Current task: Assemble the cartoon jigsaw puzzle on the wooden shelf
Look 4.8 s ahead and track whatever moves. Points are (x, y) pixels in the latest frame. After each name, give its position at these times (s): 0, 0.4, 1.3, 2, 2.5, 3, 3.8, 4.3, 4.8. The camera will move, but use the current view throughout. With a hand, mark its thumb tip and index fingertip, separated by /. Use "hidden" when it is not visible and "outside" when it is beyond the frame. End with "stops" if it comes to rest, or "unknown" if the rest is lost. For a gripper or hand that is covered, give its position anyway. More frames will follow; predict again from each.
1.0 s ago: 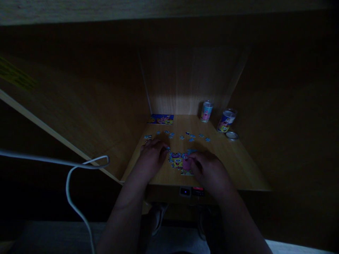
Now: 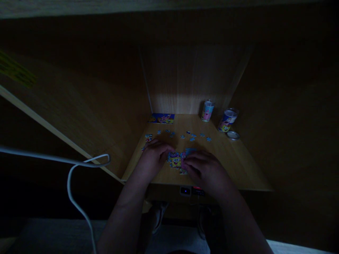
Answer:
small blue patterned jigsaw piece: (202, 135) (202, 135) (202, 135) (202, 135) (202, 135) (202, 135) hidden hidden (177, 148)
left hand: (168, 151)/(174, 152) (169, 151)/(174, 152) (167, 153)/(174, 158) (169, 157)/(176, 160) (168, 157)/(175, 160) (169, 156)/(176, 160) (164, 152)/(171, 154) (166, 154)/(174, 158) (168, 156)/(176, 160)
right hand: (185, 166)/(181, 167) (184, 166)/(182, 166) (184, 166)/(182, 167) (184, 166)/(183, 167) (185, 166)/(183, 167) (184, 165)/(184, 167) (206, 145)/(204, 144) unknown

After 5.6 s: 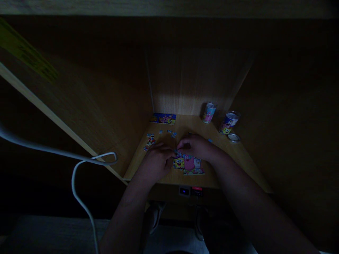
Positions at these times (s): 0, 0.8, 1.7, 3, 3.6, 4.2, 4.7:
left hand: (169, 157)/(177, 160) (185, 167)/(186, 159) (191, 180)/(183, 174) (206, 185)/(199, 173) (164, 143)/(158, 136) (158, 143)/(159, 144) (155, 147)/(157, 144)
right hand: (179, 152)/(177, 152) (198, 130)/(195, 131) (189, 132)/(193, 134) (197, 128)/(199, 132) (197, 127)/(198, 130) (196, 128)/(198, 132) (193, 129)/(193, 133)

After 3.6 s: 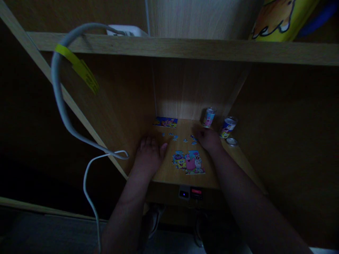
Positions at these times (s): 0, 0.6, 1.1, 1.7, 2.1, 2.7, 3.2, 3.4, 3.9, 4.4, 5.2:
small blue jigsaw piece: (176, 137) (176, 137) (176, 137) (176, 137) (176, 137) (184, 141) (187, 140) stops
left hand: (166, 144)/(160, 138) (160, 145)/(161, 146) (158, 148)/(159, 145) (157, 151)/(159, 142) (165, 147)/(168, 143) (149, 149)/(153, 141) (152, 155)/(158, 143) (158, 150)/(161, 145) (142, 172)/(151, 157) (161, 158)/(158, 148) (183, 167)/(185, 161)
right hand: (197, 131)/(198, 134) (196, 131)/(198, 135) (194, 133)/(193, 136) (188, 141)/(186, 141) (185, 140)/(179, 138) (184, 141)/(184, 143) (185, 136)/(189, 141) (187, 132)/(191, 140) (194, 127)/(194, 135) (202, 126)/(203, 133) (191, 144)/(196, 146)

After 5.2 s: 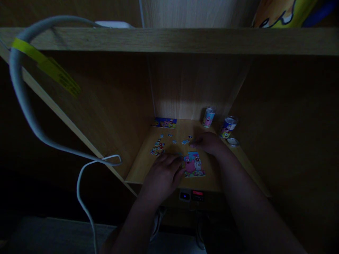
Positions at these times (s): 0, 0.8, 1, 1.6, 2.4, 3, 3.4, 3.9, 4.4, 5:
light blue jigsaw piece: (191, 145) (183, 148) (182, 150) (183, 153) stops
right hand: (191, 145)/(196, 146) (181, 150)/(183, 147) (182, 152)/(183, 149) (182, 156)/(183, 153) (191, 135)/(191, 138) (200, 137)/(198, 138) (196, 138)/(196, 139) (190, 139)/(188, 138) (185, 145)/(184, 144) (200, 135)/(199, 135)

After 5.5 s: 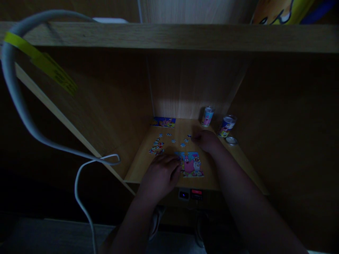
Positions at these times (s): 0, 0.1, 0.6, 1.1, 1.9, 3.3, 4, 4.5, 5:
left hand: (179, 168)/(183, 167) (179, 168)/(183, 166) (182, 170)/(185, 167) (174, 177)/(170, 187) (163, 165)/(168, 156) (141, 161)/(151, 150) (156, 156)/(158, 153) (164, 158)/(167, 151) (162, 156)/(163, 148)
right hand: (193, 140)/(194, 141) (193, 140)/(195, 141) (187, 143)/(187, 141) (193, 139)/(190, 140) (192, 138)/(191, 138) (191, 138)/(190, 139) (191, 138)/(190, 140) (194, 138)/(191, 139) (203, 136)/(202, 135)

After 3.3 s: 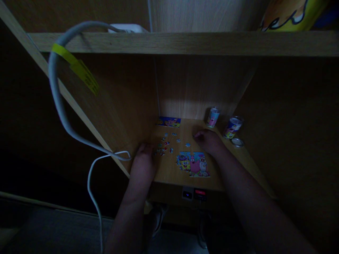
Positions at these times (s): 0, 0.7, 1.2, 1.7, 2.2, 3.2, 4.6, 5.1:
light blue jigsaw piece: hidden hidden hidden hidden (210, 147) (200, 144) (192, 147) (190, 153)
left hand: (146, 159)/(156, 148) (161, 154)/(163, 151) (169, 157)/(172, 150) (167, 154)/(168, 147) (166, 154)/(167, 149) (165, 154)/(167, 151) (183, 166)/(187, 160) (192, 175)/(197, 169)
right hand: (196, 138)/(195, 139) (196, 138)/(195, 140) (198, 138)/(196, 139) (208, 136)/(207, 136) (212, 137)/(210, 135) (201, 145)/(201, 145) (194, 148)/(194, 147) (192, 153)/(190, 152)

